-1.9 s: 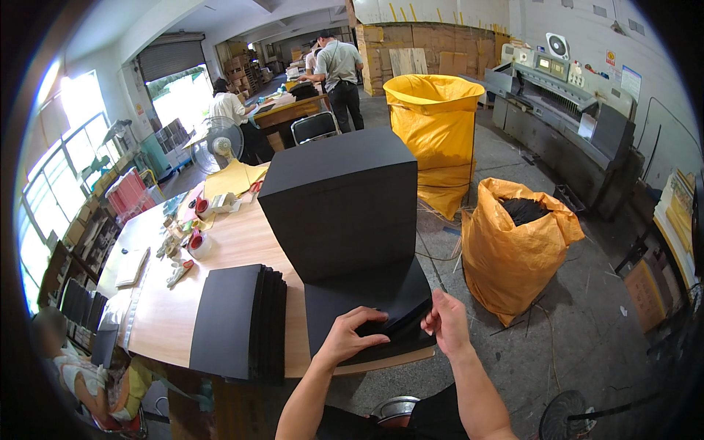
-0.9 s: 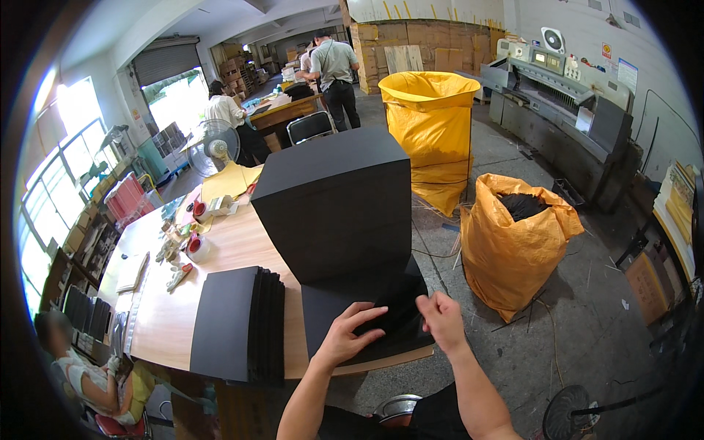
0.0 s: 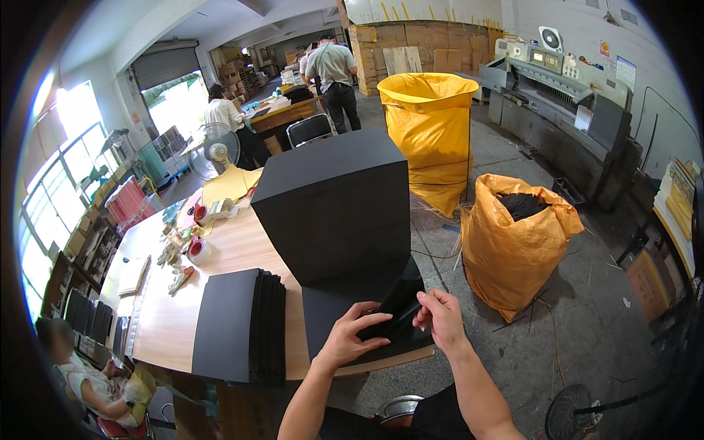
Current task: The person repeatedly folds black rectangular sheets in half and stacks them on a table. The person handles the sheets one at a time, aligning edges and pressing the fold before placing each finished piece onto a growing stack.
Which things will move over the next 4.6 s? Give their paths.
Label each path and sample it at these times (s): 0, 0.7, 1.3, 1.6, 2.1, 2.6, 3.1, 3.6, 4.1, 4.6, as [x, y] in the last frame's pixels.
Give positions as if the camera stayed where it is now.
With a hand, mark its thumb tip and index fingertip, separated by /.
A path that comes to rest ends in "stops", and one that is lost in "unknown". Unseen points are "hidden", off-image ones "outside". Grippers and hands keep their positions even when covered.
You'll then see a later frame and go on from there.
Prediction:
staggered stack of black sheets: [244, 327] [244, 327] [244, 327] [244, 327] [244, 327] [244, 327] [233, 328] [181, 318] [153, 315] [154, 326]
bundle of black sheets: [363, 300] [371, 309] [379, 329] [337, 341] [222, 323] [223, 321] [226, 324] [193, 322] [158, 321] hidden
left hand: [389, 344]/[391, 316] [365, 348]/[387, 329] [319, 371]/[325, 371] [299, 385]/[297, 372] [214, 354]/[220, 351] [252, 365]/[255, 374] [290, 337]/[285, 320] [244, 337]/[242, 325] [199, 338]/[199, 329] [243, 337]/[243, 329]
right hand: [420, 293]/[425, 309] [389, 360]/[391, 338] [396, 359]/[391, 341] [394, 359]/[386, 338] [398, 356]/[386, 334] [452, 336]/[453, 323] [421, 354]/[416, 353] [437, 350]/[429, 352] [443, 350]/[434, 354] [425, 354]/[419, 356]

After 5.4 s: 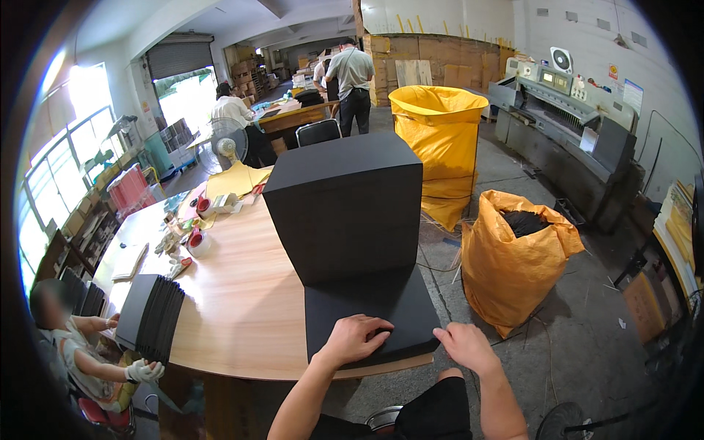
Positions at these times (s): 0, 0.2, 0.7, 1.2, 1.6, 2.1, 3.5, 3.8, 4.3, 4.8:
bundle of black sheets: [368, 311] [365, 308] [365, 303] [366, 303] [367, 302] [368, 301] [372, 307] [378, 314] [381, 330] [245, 348]
left hand: [386, 332]/[388, 327] [383, 329]/[386, 323] [390, 348]/[388, 322] [388, 341]/[392, 319] [388, 337]/[389, 318] [391, 346]/[392, 319] [388, 351]/[400, 329] [322, 355]/[338, 334] [316, 373]/[326, 370] [246, 393]/[248, 383]
right hand: [434, 329]/[450, 339] [420, 307]/[435, 322] [423, 297]/[430, 316] [420, 297]/[425, 317] [424, 300]/[429, 320] [424, 300]/[429, 320] [396, 363]/[395, 347] [394, 364]/[392, 346] [396, 361]/[395, 348] [400, 357]/[392, 339]

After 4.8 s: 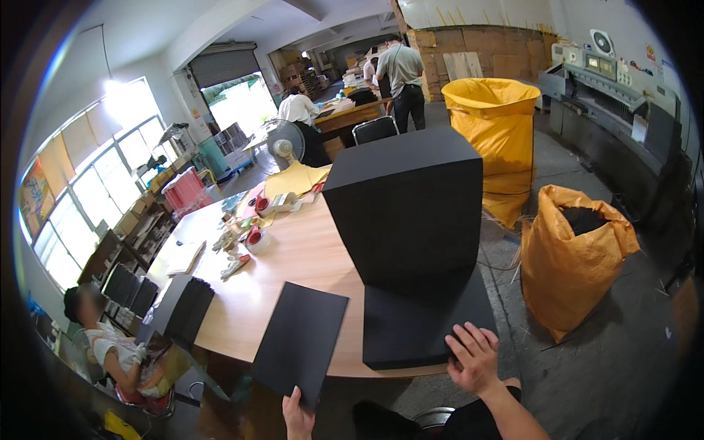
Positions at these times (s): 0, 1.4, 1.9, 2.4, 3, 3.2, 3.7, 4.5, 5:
bundle of black sheets: [301, 342] [310, 331] stops
bundle of black sheets: [425, 319] [428, 304] [429, 303] [428, 303] [428, 302] [428, 302] [429, 301] [435, 311] [440, 336]
left hand: [297, 385]/[300, 376] [441, 330]/[442, 324] [446, 348]/[447, 324] [449, 350]/[451, 321] [447, 341]/[453, 321] [447, 347]/[452, 320] [449, 348]/[454, 322] [380, 353]/[396, 330] [371, 370]/[376, 370]
right hand: [456, 358]/[450, 340] [481, 305]/[487, 325] [486, 299]/[491, 318] [484, 299]/[489, 319] [482, 300]/[486, 319] [485, 300]/[488, 319] [483, 301]/[486, 321] [443, 365]/[446, 342] [453, 362]/[453, 344]

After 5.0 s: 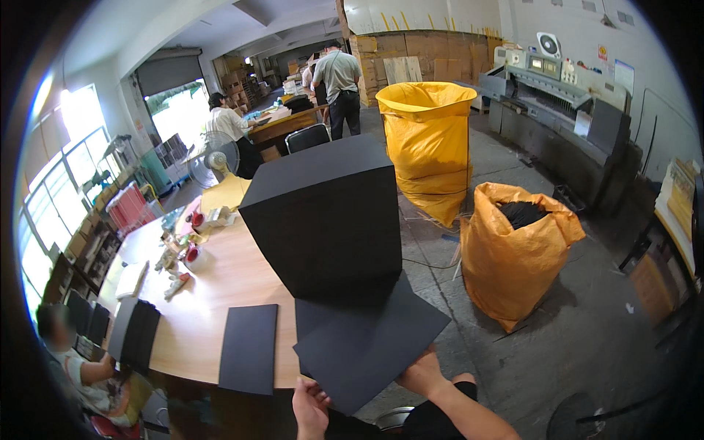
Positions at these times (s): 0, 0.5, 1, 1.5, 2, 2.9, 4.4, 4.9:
bundle of black sheets: [371, 343] [246, 344] stops
bundle of black sheets: hidden [354, 326] [354, 326] [354, 326] [351, 315] stops
left hand: [310, 381]/[315, 381] [242, 393]/[240, 381] [241, 370]/[249, 368] [348, 349]/[347, 339] [368, 340]/[369, 331] [377, 354]/[375, 332] [379, 358]/[380, 331] [375, 357]/[374, 329]
right hand: [390, 367]/[386, 349] [386, 366]/[378, 343] [388, 365]/[379, 341] [428, 338]/[439, 346] [403, 313]/[416, 327] [405, 306]/[416, 324] [408, 309]/[413, 325] [429, 302]/[418, 328]

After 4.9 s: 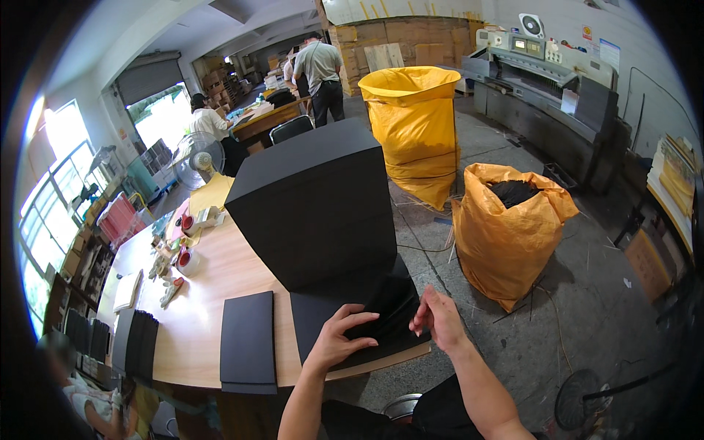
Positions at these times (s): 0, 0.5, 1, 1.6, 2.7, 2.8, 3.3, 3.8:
bundle of black sheets: [353, 302] [357, 309] [369, 328] [278, 349] [241, 345] stops
bundle of black sheets: hidden hidden hidden [371, 316] [358, 309] [356, 311] [353, 305] [353, 304]
left hand: [379, 346]/[376, 317] [383, 358]/[396, 335] [331, 387]/[332, 382] [272, 402]/[267, 391] [377, 331]/[376, 325] [374, 331]/[375, 326] [384, 347]/[378, 324] [379, 339]/[376, 313]
right hand: [430, 285]/[421, 313] [385, 365]/[383, 342] [390, 359]/[389, 343] [386, 357]/[383, 334] [428, 325]/[444, 329] [422, 319]/[440, 326] [408, 295]/[420, 312] [407, 295]/[416, 313]

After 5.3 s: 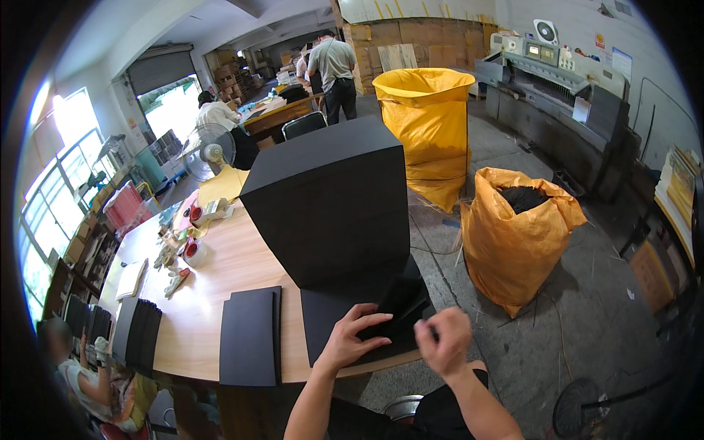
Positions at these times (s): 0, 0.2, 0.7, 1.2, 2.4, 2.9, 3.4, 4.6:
bundle of black sheets: [364, 300] [369, 307] [379, 328] [337, 351] [248, 330] stops
bundle of black sheets: hidden hidden hidden hidden [369, 316] [364, 308] [363, 301] [364, 302]
left hand: [390, 341]/[391, 316] [390, 352]/[409, 330] [335, 386]/[335, 379] [302, 395]/[302, 379] [251, 363]/[256, 375] [385, 329]/[386, 323] [396, 347]/[392, 321] [393, 341]/[389, 316]
right hand: [414, 329]/[422, 327] [398, 366]/[396, 347] [395, 361]/[393, 342] [398, 357]/[390, 338] [438, 332]/[444, 326] [423, 315]/[444, 324] [420, 296]/[427, 313] [424, 297]/[429, 316]

